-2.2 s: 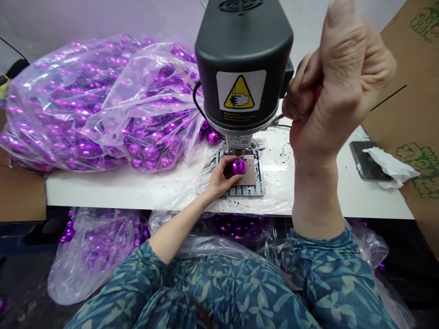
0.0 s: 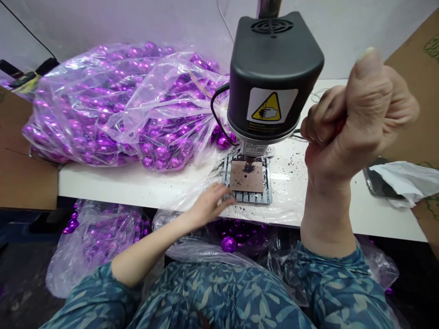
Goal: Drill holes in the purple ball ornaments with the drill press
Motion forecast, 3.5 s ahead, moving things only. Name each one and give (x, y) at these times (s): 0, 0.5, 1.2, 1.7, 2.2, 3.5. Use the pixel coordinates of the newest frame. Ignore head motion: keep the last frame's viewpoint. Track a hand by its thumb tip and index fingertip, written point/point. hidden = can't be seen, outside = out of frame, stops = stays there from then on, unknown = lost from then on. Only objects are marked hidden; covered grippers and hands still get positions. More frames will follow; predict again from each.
drill press feed lever with red knob: (304, 132) (305, 132) (312, 136) (313, 137) (305, 139) (296, 148)
purple ball ornament: (223, 143) (222, 148) (243, 173) (249, 172) stops
left hand: (235, 202)/(232, 196) (224, 154)/(221, 144) (242, 181)/(239, 163) (250, 181)/(244, 165) stops
right hand: (370, 52)/(330, 119) (370, 62)/(327, 129) (377, 68)/(329, 135) (397, 72)/(333, 138) (355, 96)/(326, 154) (303, 168)/(307, 188)

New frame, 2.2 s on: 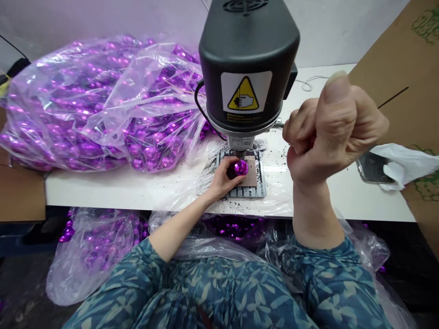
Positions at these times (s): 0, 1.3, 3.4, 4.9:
drill press feed lever with red knob: (285, 126) (280, 137) (286, 108) (290, 114)
purple ball ornament: hidden hidden (221, 135) (241, 167)
left hand: (245, 176)/(240, 161) (245, 176)/(237, 160) (227, 142)/(222, 131) (245, 176)/(238, 160)
right hand: (331, 72)/(308, 141) (287, 158)/(295, 179) outside/(313, 78) unknown

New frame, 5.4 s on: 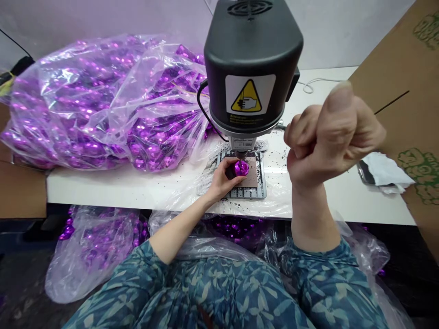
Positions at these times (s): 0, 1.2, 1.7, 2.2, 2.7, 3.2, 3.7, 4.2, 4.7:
drill press feed lever with red knob: (287, 129) (289, 120) (285, 117) (285, 118) (289, 121) (292, 123) (292, 124) (287, 133) (284, 139)
purple ball ornament: (241, 168) (235, 175) hidden hidden hidden hidden hidden hidden hidden
purple ball ornament: hidden hidden hidden hidden (224, 160) (235, 163) (241, 168) stops
left hand: (247, 176)/(239, 161) (243, 184)/(234, 171) (219, 146)/(222, 144) unknown
right hand: (338, 91)/(303, 148) (353, 8)/(311, 107) (347, 13)/(314, 102) (350, 25)/(311, 115) unknown

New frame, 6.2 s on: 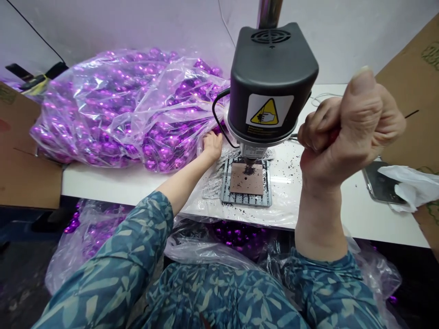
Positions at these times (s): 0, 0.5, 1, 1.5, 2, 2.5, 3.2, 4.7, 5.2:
drill press feed lever with red knob: (300, 136) (300, 137) (301, 138) (299, 141) (299, 142) (300, 141) (296, 145) (298, 139) (298, 139)
purple ball ornament: hidden hidden (220, 139) (228, 164) (240, 169) (246, 175) (248, 176) (237, 230) hidden
right hand: (370, 68)/(324, 134) (362, 75)/(324, 138) (360, 83)/(320, 142) (363, 85)/(323, 143) (369, 87)/(326, 145) (360, 96)/(322, 144) (335, 148)/(307, 176) (370, 81)/(322, 137) (354, 81)/(321, 141)

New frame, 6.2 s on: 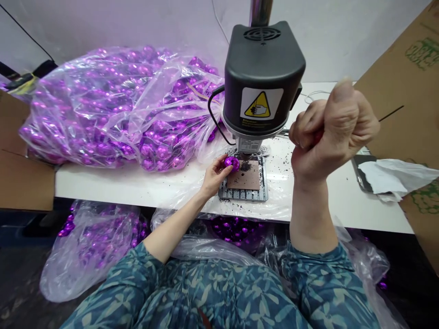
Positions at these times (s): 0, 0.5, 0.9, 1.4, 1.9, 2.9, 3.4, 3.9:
drill press feed lever with red knob: (292, 133) (293, 133) (293, 132) (291, 137) (288, 144) (292, 133) stops
purple ball ornament: (231, 164) (242, 167) (247, 169) (248, 169) (247, 170) (235, 228) hidden hidden
left hand: (231, 166)/(228, 154) (243, 175)/(238, 160) (248, 179)/(244, 164) (249, 178)/(242, 165) (249, 179)/(242, 165) (242, 245)/(239, 225) unknown
right hand: (346, 82)/(313, 136) (342, 90)/(312, 138) (344, 90)/(314, 141) (324, 126)/(303, 161) (302, 159)/(293, 175) (339, 80)/(309, 135) (339, 81)/(308, 134) (341, 84)/(308, 136)

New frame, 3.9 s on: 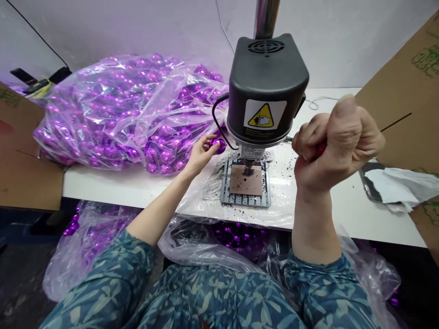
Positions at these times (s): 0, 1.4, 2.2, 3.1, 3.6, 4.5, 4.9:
drill press feed lever with red knob: (295, 141) (295, 145) (290, 153) (293, 142) (295, 140) (296, 147) (295, 146)
purple ball ornament: (218, 145) (248, 176) (247, 177) hidden hidden hidden hidden
left hand: (220, 145)/(219, 139) (251, 185)/(245, 170) (252, 185)/(245, 171) (230, 170)/(233, 167) unknown
right hand: (346, 99)/(312, 147) (338, 122)/(310, 162) (299, 173)/(293, 187) (345, 89)/(319, 143) (342, 97)/(314, 146) (348, 101)/(314, 148) (348, 103)/(316, 150)

